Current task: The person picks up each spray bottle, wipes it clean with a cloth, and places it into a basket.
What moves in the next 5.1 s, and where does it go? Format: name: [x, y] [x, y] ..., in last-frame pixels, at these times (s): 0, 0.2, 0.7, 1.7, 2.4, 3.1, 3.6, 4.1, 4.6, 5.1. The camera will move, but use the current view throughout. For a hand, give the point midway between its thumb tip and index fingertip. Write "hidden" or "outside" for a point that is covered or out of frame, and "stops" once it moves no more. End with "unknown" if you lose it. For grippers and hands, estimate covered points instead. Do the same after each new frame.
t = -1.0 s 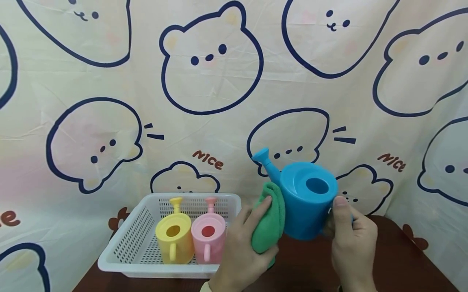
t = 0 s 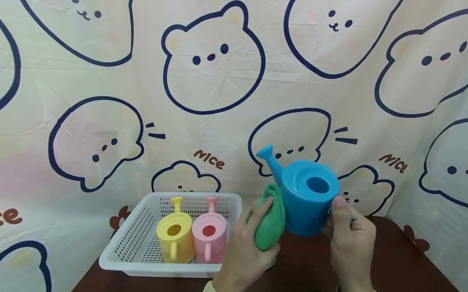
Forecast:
blue watering can: [309, 199] [304, 200] [299, 201] [314, 189] [309, 185] [294, 186] [292, 186] [300, 182] [310, 180] [313, 180]
green cloth: [271, 219] [268, 218] [267, 218] [277, 225] [283, 229] [276, 222] [279, 225] [285, 231] [289, 234] [285, 231]
left hand: [272, 219] [270, 219] [270, 219] [280, 228] [285, 230] [279, 222] [284, 225] [288, 234] [291, 236] [286, 232]
right hand: [333, 216] [327, 217] [321, 215] [325, 214] [311, 210] [296, 212] [290, 207] [302, 210] [316, 209] [325, 208]

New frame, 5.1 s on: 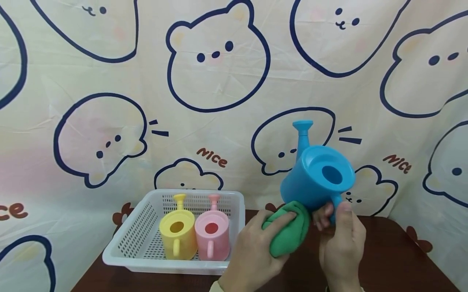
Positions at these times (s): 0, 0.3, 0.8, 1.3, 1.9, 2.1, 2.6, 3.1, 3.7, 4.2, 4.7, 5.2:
blue watering can: [317, 179] [314, 182] [305, 191] [305, 197] [301, 205] [299, 207] [292, 216] [291, 219] [299, 217] [295, 210] [293, 190] [314, 176]
green cloth: [288, 230] [285, 226] [274, 219] [265, 211] [259, 210] [258, 210] [260, 212] [265, 216] [276, 221] [272, 216] [277, 221] [285, 228]
left hand: [289, 231] [286, 226] [276, 218] [265, 212] [260, 210] [259, 210] [262, 213] [268, 218] [279, 225] [275, 218] [280, 222] [288, 232]
right hand: [329, 208] [324, 208] [317, 212] [311, 220] [304, 229] [303, 230] [295, 234] [294, 233] [301, 222] [299, 214] [303, 207] [341, 206]

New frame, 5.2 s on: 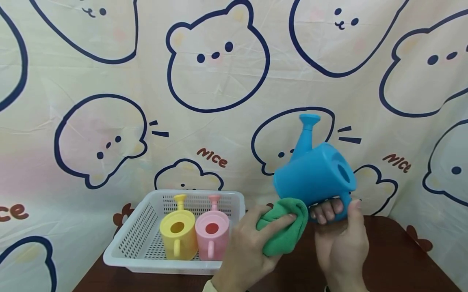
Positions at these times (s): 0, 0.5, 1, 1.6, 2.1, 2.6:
blue watering can: [314, 176] [318, 176] [305, 179] [310, 187] [318, 180] [326, 178]
green cloth: [285, 228] [291, 233] [276, 223] [258, 209] [272, 217] [285, 223]
left hand: [289, 231] [292, 234] [276, 219] [258, 205] [272, 213] [286, 222]

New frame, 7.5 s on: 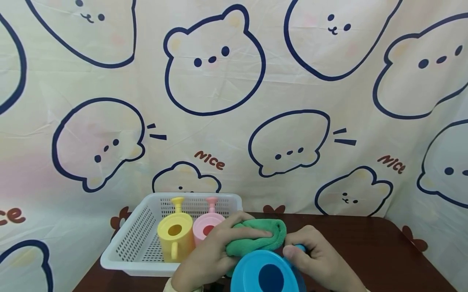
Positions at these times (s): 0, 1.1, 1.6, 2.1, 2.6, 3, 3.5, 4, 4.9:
blue watering can: [267, 275] [284, 253] [295, 223] [303, 201] [309, 190] [318, 181] [316, 179] [307, 182] [315, 177]
green cloth: [259, 237] [241, 245] [247, 234] [256, 225] [263, 219] [276, 225] [283, 229] [267, 218] [274, 226]
left hand: [262, 245] [259, 247] [252, 234] [259, 223] [265, 220] [279, 230] [285, 233] [269, 218] [274, 225]
right hand: [287, 256] [306, 226] [325, 213] [334, 209] [335, 205] [335, 205] [344, 206] [335, 205] [341, 205]

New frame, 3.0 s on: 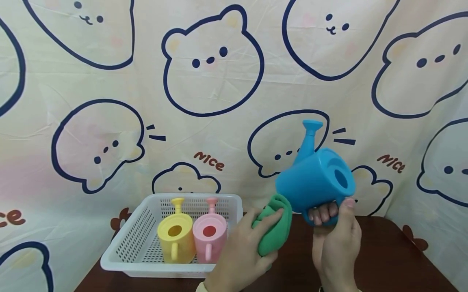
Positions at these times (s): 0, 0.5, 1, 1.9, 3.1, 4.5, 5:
blue watering can: [316, 181] [315, 179] [305, 182] [313, 178] [203, 204] hidden hidden
green cloth: [275, 225] [283, 230] [267, 218] [273, 226] [172, 197] [91, 206] [108, 203]
left hand: [278, 230] [284, 233] [268, 219] [273, 225] [172, 192] [86, 196] [104, 194]
right hand: [334, 205] [343, 206] [334, 205] [340, 204] [220, 214] unknown

